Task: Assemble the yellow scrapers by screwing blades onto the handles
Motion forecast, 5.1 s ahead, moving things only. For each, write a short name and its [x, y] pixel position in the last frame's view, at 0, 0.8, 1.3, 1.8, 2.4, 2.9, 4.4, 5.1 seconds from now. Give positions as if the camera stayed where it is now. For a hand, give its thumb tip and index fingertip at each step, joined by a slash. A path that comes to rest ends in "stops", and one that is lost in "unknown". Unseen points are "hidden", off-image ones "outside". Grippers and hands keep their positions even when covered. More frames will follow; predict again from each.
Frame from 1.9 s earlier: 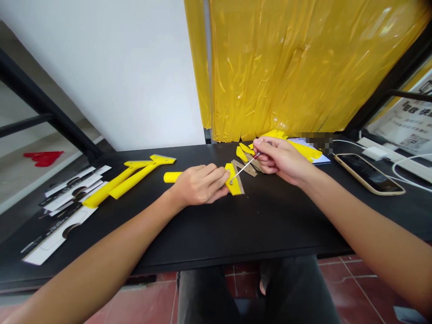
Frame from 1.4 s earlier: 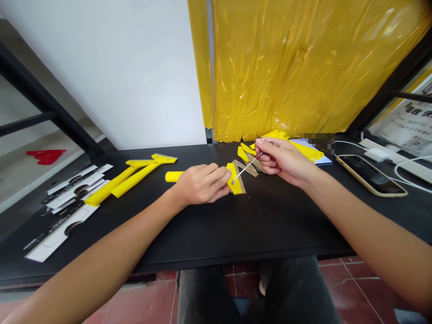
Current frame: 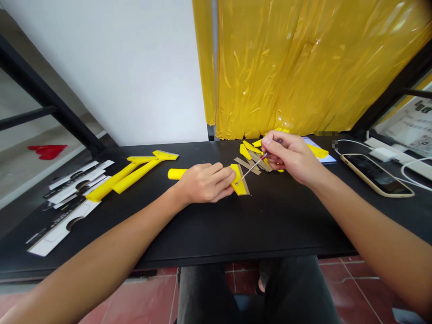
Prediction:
red-handled screwdriver: [260, 160] [258, 173] [258, 183] [256, 177] [258, 177] stops
yellow scraper with blade: [210, 177] [213, 184] [216, 188] stops
left hand: [233, 188]/[235, 178] [239, 200]/[239, 189] [241, 205]/[240, 195] [241, 205]/[239, 195] [241, 205]/[238, 195] [241, 206]/[237, 196] [240, 206]/[239, 197] [240, 206]/[240, 199]
right hand: [264, 140]/[268, 153] [254, 168]/[260, 167] [260, 179]/[257, 183] [247, 168]/[251, 171] [259, 172]/[262, 171] [260, 173]/[267, 172] [260, 179]/[262, 173] [259, 177]/[266, 173]

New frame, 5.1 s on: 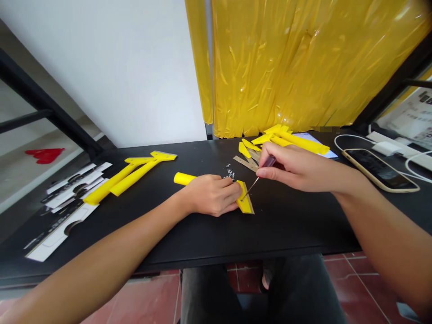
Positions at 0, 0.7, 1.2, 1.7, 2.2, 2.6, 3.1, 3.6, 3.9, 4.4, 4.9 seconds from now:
red-handled screwdriver: [258, 178] [256, 179] [256, 177] [255, 176] [255, 174] [253, 164] [279, 126] hidden hidden hidden [247, 148]
yellow scraper with blade: [215, 189] [215, 190] [214, 190] [213, 192] [213, 193] [209, 187] [182, 171] [163, 170] [162, 169] [157, 173] [157, 173]
yellow scraper handle: hidden hidden hidden hidden hidden hidden hidden [289, 150] [292, 147] [243, 156] [202, 161]
left hand: [239, 206]/[239, 198] [240, 209]/[238, 198] [239, 210]/[238, 198] [239, 213]/[234, 201] [238, 211]/[232, 202] [235, 201]/[227, 193] [214, 163]/[210, 157] [184, 159]/[179, 157] [179, 159]/[178, 155] [229, 157]/[231, 156] [199, 140]/[200, 146]
right hand: [257, 175]/[265, 171] [250, 173]/[269, 171] [258, 175]/[262, 172] [250, 170]/[263, 169] [252, 163]/[261, 168] [249, 148]/[266, 163] [282, 115]/[278, 131] [272, 146]/[275, 145] [275, 153]/[281, 151] [244, 154]/[240, 161] [244, 154]/[242, 132]

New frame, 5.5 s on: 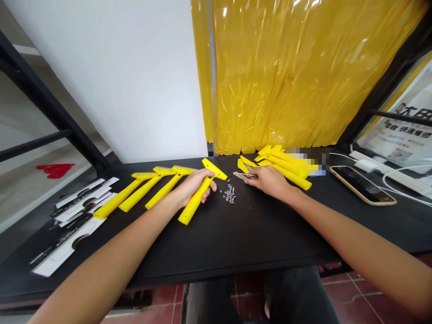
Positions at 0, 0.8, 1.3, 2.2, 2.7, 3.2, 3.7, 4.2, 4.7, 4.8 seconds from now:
red-handled screwdriver: [248, 176] [243, 165] [242, 168] [242, 170] [237, 185] [235, 187] [253, 162] [243, 168] [248, 164] [243, 166]
yellow scraper handle: [200, 192] [207, 199] [204, 205] [197, 201] [193, 199] [194, 200] [194, 200] [194, 200] [194, 202] [195, 204]
metal scraper blade: [246, 177] [232, 166] [232, 175] [220, 174] [215, 174] [217, 176] [216, 175] [217, 176] [219, 177] [223, 179]
yellow clamp plate: [242, 165] [242, 165] [242, 165] [242, 165] [242, 165] [242, 165] [242, 165] [239, 169] [236, 165] [232, 171]
left hand: [214, 173]/[214, 176] [225, 181]/[227, 184] [227, 183]/[230, 189] [223, 176]/[219, 190] [218, 175]/[213, 190] [219, 178]/[214, 191] [218, 177]/[215, 188] [218, 178]/[213, 192] [221, 180]/[216, 189] [223, 182]/[219, 191]
right hand: [246, 181]/[250, 182] [233, 171]/[234, 170] [232, 177]/[230, 176] [233, 175]/[232, 181] [235, 190]/[229, 190] [233, 191]/[229, 191] [252, 163]/[251, 168] [243, 174]/[242, 171] [237, 169]/[238, 172] [232, 174]/[233, 175]

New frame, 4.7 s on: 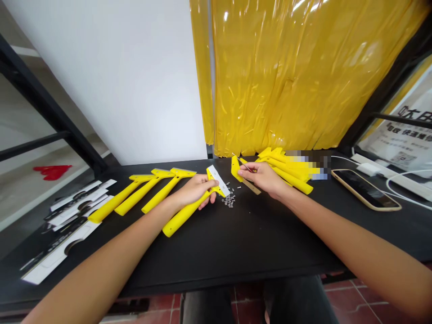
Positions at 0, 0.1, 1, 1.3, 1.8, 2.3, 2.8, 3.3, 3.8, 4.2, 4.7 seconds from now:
red-handled screwdriver: [248, 167] [243, 169] [235, 181] [236, 182] [243, 172] [238, 186] [240, 177] [236, 183] [238, 180] [237, 179] [243, 177]
yellow scraper handle: [192, 206] [194, 208] [196, 212] [196, 211] [195, 203] [195, 203] [199, 208] [202, 212] [202, 213] [201, 208] [209, 198]
metal scraper blade: [219, 180] [222, 182] [230, 186] [231, 187] [222, 176] [221, 176] [221, 173] [222, 175] [225, 177] [227, 178] [231, 174]
yellow clamp plate: [236, 168] [231, 175] [225, 187] [227, 187] [220, 179] [218, 179] [220, 177] [221, 180] [222, 181] [224, 182] [229, 177]
left hand: [221, 183]/[216, 193] [223, 185]/[219, 194] [226, 192]/[225, 195] [229, 195]/[222, 197] [225, 185]/[217, 195] [221, 184]/[215, 195] [223, 182]/[221, 193] [226, 185]/[224, 195] [227, 188]/[224, 199] [230, 186]/[227, 185] [222, 192]/[228, 178]
right hand: [237, 172]/[238, 175] [231, 177]/[233, 179] [223, 192]/[230, 192] [225, 191]/[231, 192] [232, 183]/[233, 184] [232, 194]/[232, 196] [230, 183]/[230, 184] [229, 189]/[229, 191] [228, 191]/[231, 187] [229, 189]/[231, 191] [229, 184]/[234, 185]

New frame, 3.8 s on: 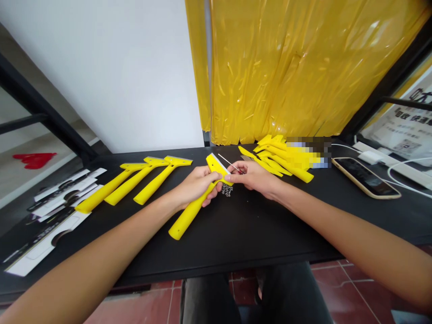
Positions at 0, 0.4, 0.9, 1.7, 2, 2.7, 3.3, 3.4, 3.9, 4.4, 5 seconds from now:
red-handled screwdriver: [236, 168] [234, 168] [241, 165] [249, 149] [261, 141] [250, 158] [246, 161] [246, 162] [255, 146] [251, 150] [250, 152]
yellow scraper handle: [197, 202] [196, 198] [205, 188] [194, 180] [195, 182] [194, 186] [193, 187] [193, 188] [199, 193] [205, 199] [205, 197]
metal scraper blade: [221, 166] [224, 166] [228, 163] [217, 159] [214, 153] [216, 160] [216, 162] [216, 163] [229, 168] [239, 175] [238, 174]
yellow clamp plate: [218, 169] [219, 170] [224, 166] [212, 162] [213, 160] [214, 165] [214, 168] [214, 168] [226, 173] [235, 180] [235, 179]
small metal screw: hidden hidden hidden [238, 176] [238, 176] [238, 176] [234, 178] [233, 179] [231, 163] [227, 171] [228, 171]
left hand: [224, 177]/[220, 188] [227, 175]/[224, 173] [219, 181]/[225, 166] [215, 167]/[211, 169] [212, 159]/[207, 160] [211, 164]/[209, 165] [211, 167]/[208, 168] [212, 167]/[208, 168] [219, 172]/[218, 173] [230, 178]/[228, 180] [229, 176]/[229, 179]
right hand: [225, 180]/[228, 176] [226, 178]/[229, 180] [227, 172]/[232, 174] [247, 148]/[244, 149] [265, 132]/[264, 143] [247, 148]/[249, 156] [244, 150]/[247, 157] [244, 151]/[246, 157] [259, 133]/[259, 141] [254, 138]/[254, 148] [254, 140]/[255, 147]

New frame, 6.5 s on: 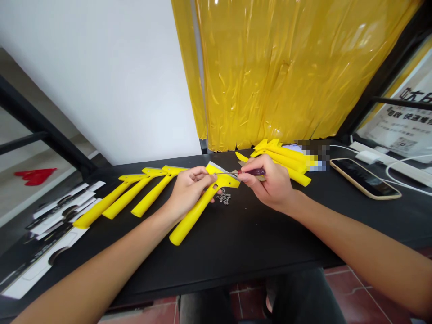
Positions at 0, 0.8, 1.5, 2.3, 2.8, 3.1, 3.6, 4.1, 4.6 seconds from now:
red-handled screwdriver: [240, 173] [232, 168] [230, 171] [231, 172] [230, 171] stops
yellow scraper handle: [200, 206] [187, 196] [186, 197] [187, 197] [186, 196] [186, 192] [185, 188] [186, 190] [185, 192]
metal scraper blade: [225, 172] [207, 158] [205, 157] [207, 158] [205, 156] hidden hidden hidden [203, 155]
yellow clamp plate: [223, 178] [203, 163] [201, 162] [203, 163] [201, 161] stops
left hand: [222, 177]/[215, 180] [204, 170]/[203, 170] [203, 170]/[203, 168] [204, 170]/[204, 168] [202, 170]/[203, 166] [199, 171]/[205, 160] [200, 169]/[203, 160] stops
right hand: [239, 176]/[242, 174] [232, 171]/[237, 174] [230, 176]/[233, 172] [229, 175]/[234, 172] [229, 173]/[234, 174] [229, 172]/[228, 181] [228, 173]/[231, 175] [230, 173]/[232, 173] [231, 174]/[231, 178]

